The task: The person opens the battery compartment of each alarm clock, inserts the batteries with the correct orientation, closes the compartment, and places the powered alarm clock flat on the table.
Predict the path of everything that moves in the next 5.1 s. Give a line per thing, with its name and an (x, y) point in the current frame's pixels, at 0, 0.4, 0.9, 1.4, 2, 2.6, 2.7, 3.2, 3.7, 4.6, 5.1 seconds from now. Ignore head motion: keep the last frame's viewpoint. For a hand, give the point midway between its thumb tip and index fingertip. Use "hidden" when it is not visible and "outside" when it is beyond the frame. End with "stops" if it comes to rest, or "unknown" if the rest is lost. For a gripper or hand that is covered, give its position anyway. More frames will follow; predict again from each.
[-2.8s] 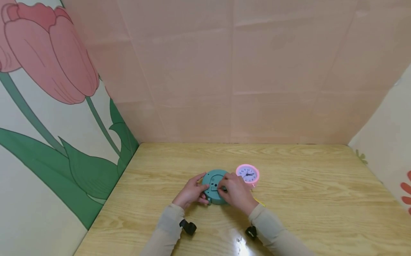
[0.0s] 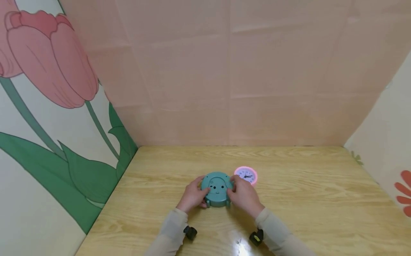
teal alarm clock: (217, 189) (217, 189) (216, 188) (215, 186) (215, 182) (217, 182) (217, 182) (217, 183) (215, 183) (211, 183) (209, 182)
left hand: (215, 182) (214, 183) (214, 183) (212, 183) (211, 182) (213, 183) (213, 183) (216, 172) (219, 171) (218, 175) (211, 174)
right hand: (236, 186) (238, 191) (237, 189) (236, 182) (232, 181) (231, 180) (231, 181) (229, 181) (224, 184) (227, 188) (227, 194)

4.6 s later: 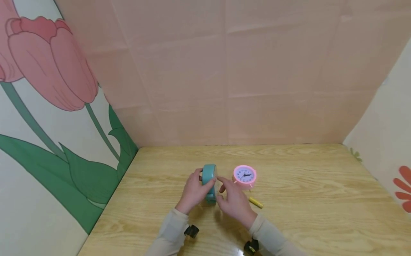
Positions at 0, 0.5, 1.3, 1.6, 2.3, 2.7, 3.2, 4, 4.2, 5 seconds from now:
teal alarm clock: (209, 182) (208, 181) (209, 178) (209, 177) (208, 173) (208, 171) stops
left hand: (216, 174) (210, 173) (202, 175) (203, 175) (204, 173) (203, 172) (206, 174) (214, 186) (218, 189) (221, 192)
right hand: (225, 187) (226, 193) (228, 191) (227, 191) (224, 190) (223, 188) (222, 187) (244, 175) (249, 175) (251, 181)

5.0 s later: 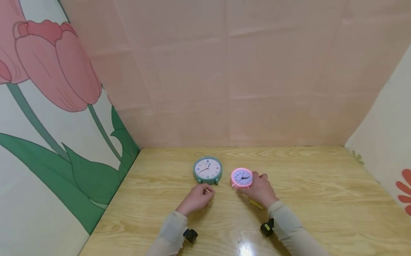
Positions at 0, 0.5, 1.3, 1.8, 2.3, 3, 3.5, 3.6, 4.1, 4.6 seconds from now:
pink alarm clock: (241, 178) (234, 184) (227, 187) (226, 190) (225, 190) (223, 192) (223, 198) stops
left hand: (222, 194) (225, 189) (229, 191) (230, 193) (230, 184) (227, 195) (225, 199) stops
right hand: (252, 183) (243, 188) (234, 188) (231, 191) (229, 187) (226, 194) (232, 202) (233, 204) (233, 206) (235, 208)

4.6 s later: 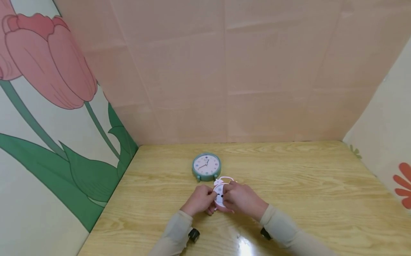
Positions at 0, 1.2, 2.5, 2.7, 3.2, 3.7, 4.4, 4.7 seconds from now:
yellow battery: hidden hidden (255, 199) (255, 199) (252, 196) (251, 195) (241, 182) (232, 184)
white battery cover: (221, 201) (226, 194) (247, 182) (248, 182) (252, 186) stops
left hand: (224, 199) (225, 196) (225, 191) stops
right hand: (234, 204) (235, 199) (261, 188) (262, 189) (257, 199) (256, 197) (247, 185) (238, 186)

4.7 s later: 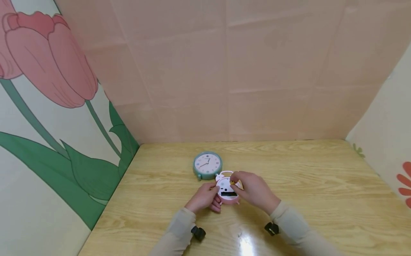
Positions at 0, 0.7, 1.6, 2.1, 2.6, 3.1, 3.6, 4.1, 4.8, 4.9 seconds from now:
yellow battery: (233, 183) (227, 189) (227, 193) stops
right hand: (239, 185) (233, 192) (232, 195) (229, 199) (232, 201) (236, 199) (258, 186) stops

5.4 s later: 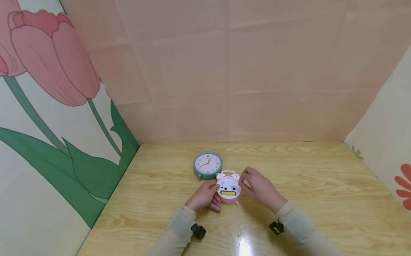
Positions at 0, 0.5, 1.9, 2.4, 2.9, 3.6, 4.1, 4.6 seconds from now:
white battery cover: (238, 181) (227, 190) stops
right hand: (248, 185) (239, 194) (237, 194) (236, 194) (236, 196) (237, 195) (240, 183) (242, 189)

